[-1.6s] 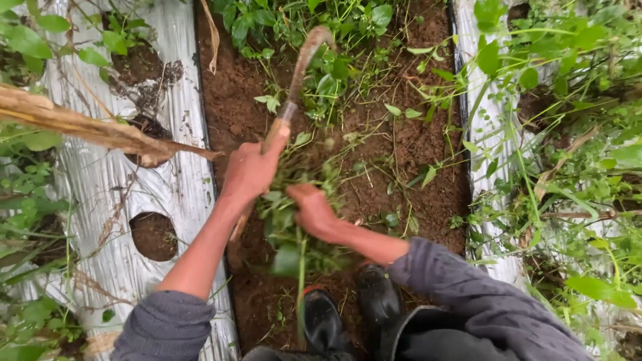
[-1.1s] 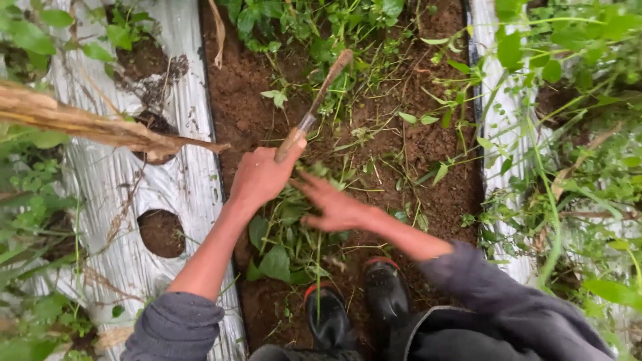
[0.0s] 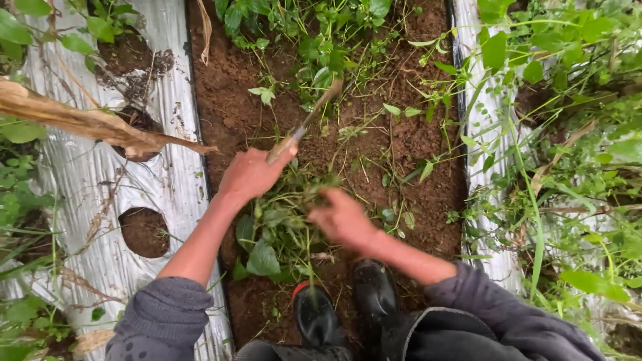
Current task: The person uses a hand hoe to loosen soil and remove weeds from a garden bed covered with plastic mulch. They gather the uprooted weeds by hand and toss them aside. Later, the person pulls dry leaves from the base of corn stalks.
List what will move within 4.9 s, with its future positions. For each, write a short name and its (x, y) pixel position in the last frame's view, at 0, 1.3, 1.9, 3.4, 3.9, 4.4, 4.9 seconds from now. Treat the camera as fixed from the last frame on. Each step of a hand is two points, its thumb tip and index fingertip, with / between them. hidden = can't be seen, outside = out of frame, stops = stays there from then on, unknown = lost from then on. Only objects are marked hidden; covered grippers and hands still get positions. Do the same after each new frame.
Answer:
curved sickle with wooden handle: (298, 134) (290, 144) (291, 143) (334, 112) outside outside (394, 49)
left hand: (289, 152)/(275, 179) (285, 163)/(266, 184) (284, 161)/(264, 180) (326, 139)/(315, 155) (446, 17)/(427, 20) (430, 25)/(409, 22) (396, 74)/(388, 93)
right hand: (306, 220)/(311, 189) (340, 157)/(355, 160) (401, 124)/(399, 140) (400, 140)/(410, 130) (432, 157)/(457, 125) (436, 163)/(454, 130) (439, 162)/(453, 133)

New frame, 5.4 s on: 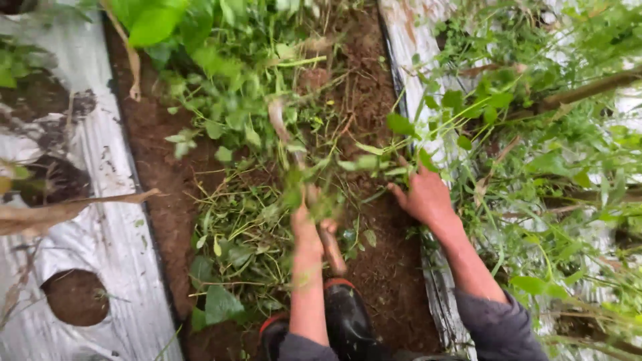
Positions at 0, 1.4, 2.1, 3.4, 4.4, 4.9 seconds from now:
curved sickle with wooden handle: (300, 165) (326, 90) (226, 198) (188, 290) (201, 121) (203, 197)
bunch of leafy green weeds: (244, 241) (244, 241) (260, 209) (242, 227) (305, 175) (280, 188)
left hand: (301, 186)/(321, 197) (339, 127)/(342, 143) (221, 223)/(223, 260) (179, 338)/(197, 357) (201, 150)/(201, 158) (203, 225)/(219, 250)
right hand: (387, 190)/(397, 158) (389, 159)/(391, 149) (342, 164)/(347, 148) (199, 225)/(194, 162) (318, 172)/(312, 168) (272, 175)/(235, 180)

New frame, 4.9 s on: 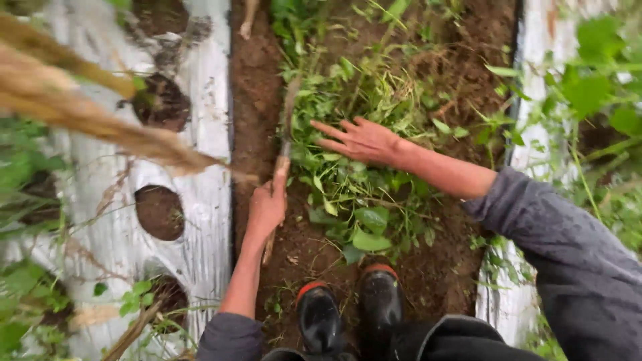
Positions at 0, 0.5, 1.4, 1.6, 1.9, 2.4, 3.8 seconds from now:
curved sickle with wooden handle: (285, 150) (277, 132) (288, 117) (295, 129) (319, 128) (328, 147) (296, 216)
bunch of leafy green weeds: (361, 160) (352, 140) (418, 65) (383, 76) (377, 82) (376, 87) (368, 150)
left hand: (280, 177)/(286, 205) (269, 162)/(281, 194) (281, 148)/(290, 179) (287, 158)/(293, 191) (312, 154)/(312, 181) (323, 177)/(325, 199) (293, 241)/(292, 257)
right hand: (354, 145)/(318, 141) (324, 137)/(320, 133) (421, 109)/(430, 105) (418, 93)/(410, 85) (399, 136)/(403, 93) (413, 110)/(399, 75) (407, 175)/(375, 159)

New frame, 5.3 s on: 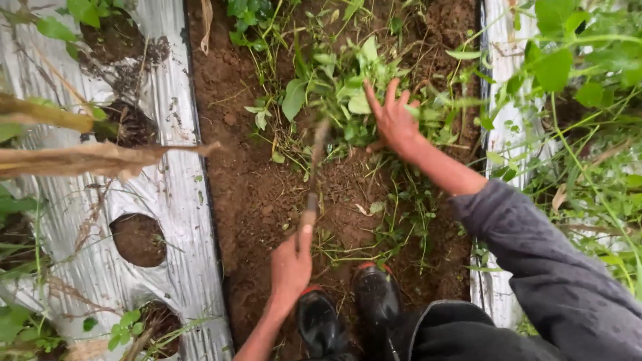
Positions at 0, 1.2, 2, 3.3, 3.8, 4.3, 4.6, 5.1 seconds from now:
curved sickle with wooden handle: (312, 202) (308, 174) (263, 179) (280, 168) (386, 142) (342, 185) (309, 224) (316, 233)
bunch of leafy green weeds: (356, 95) (365, 99) (412, 76) (398, 170) (382, 195) (391, 189) (389, 178) (345, 150)
left hand: (307, 231)/(307, 256) (317, 224)/(306, 211) (274, 225)/(262, 222) (295, 213)/(280, 205) (360, 170)/(351, 173) (330, 208)/(315, 215) (290, 249)/(283, 276) (305, 257)/(312, 287)
right hand: (364, 152)/(366, 80) (344, 157)/(367, 85) (424, 108)/(425, 109) (396, 204)/(416, 186) (402, 221)/(383, 198) (426, 206)/(408, 185) (428, 201)/(422, 161) (370, 149)/(342, 121)

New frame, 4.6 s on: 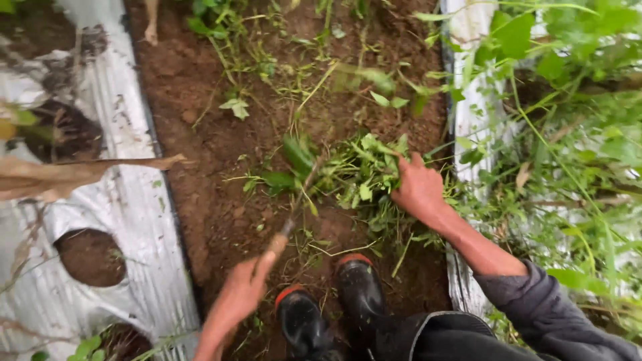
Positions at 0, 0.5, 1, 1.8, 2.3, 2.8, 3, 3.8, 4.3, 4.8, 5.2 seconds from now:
curved sickle with wooden handle: (288, 227) (296, 235) (297, 237) (261, 230) (244, 231) (242, 217) (232, 202) (240, 167) (260, 171) (234, 170) (256, 175)
bunch of leafy green weeds: (366, 172) (319, 147) (308, 146) (352, 82) (289, 117) (280, 128) (275, 121) (351, 103) (346, 102) (335, 66) (339, 104)
left hand: (270, 254)/(266, 284) (287, 261)/(296, 291) (286, 262)/(299, 293) (257, 261)/(276, 291) (246, 265)/(263, 290) (245, 254)/(260, 270) (233, 240)/(244, 248) (248, 213)/(247, 215) (263, 216)/(259, 218) (247, 220)/(255, 225) (258, 223)/(263, 219)
right hand: (406, 192)/(397, 153) (344, 144)/(314, 117) (321, 172)/(304, 124) (328, 114)/(333, 90) (313, 120)/(306, 112) (301, 172)/(270, 121) (293, 125)/(265, 107) (357, 109)/(347, 85) (332, 127)/(343, 83) (359, 63)/(364, 83) (335, 121)/(362, 105)

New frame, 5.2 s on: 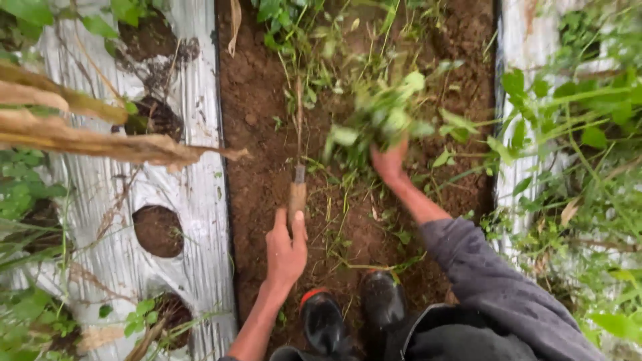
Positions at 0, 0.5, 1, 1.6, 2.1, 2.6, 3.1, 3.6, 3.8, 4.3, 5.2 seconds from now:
curved sickle with wooden handle: (299, 174) (309, 120) (338, 111) (330, 125) (303, 135) (326, 130) (335, 136) (336, 142) (336, 140) (350, 121) (296, 260)
bunch of leafy green weeds: (381, 118) (360, 126) (361, 126) (365, 125) (350, 165) (362, 171) (361, 172) (362, 173) (363, 174) (354, 170) (349, 171)
left hand: (296, 218)/(300, 216) (347, 174)/(321, 167) (351, 162)/(342, 156) (354, 168)/(349, 170) (328, 167)/(323, 176) (346, 162)/(333, 174) (351, 176)/(343, 180) (344, 185)/(338, 177) (343, 185)/(330, 168) (334, 149)/(326, 133) (295, 297)/(287, 296)
right hand: (375, 134)/(403, 121) (356, 149)/(377, 120) (363, 167)/(364, 133) (340, 135)/(380, 112) (344, 166)/(363, 143) (361, 192)/(367, 157) (339, 172)/(376, 118) (345, 177)/(362, 133) (346, 193)/(362, 129) (349, 185)/(363, 135) (341, 190)/(367, 141)

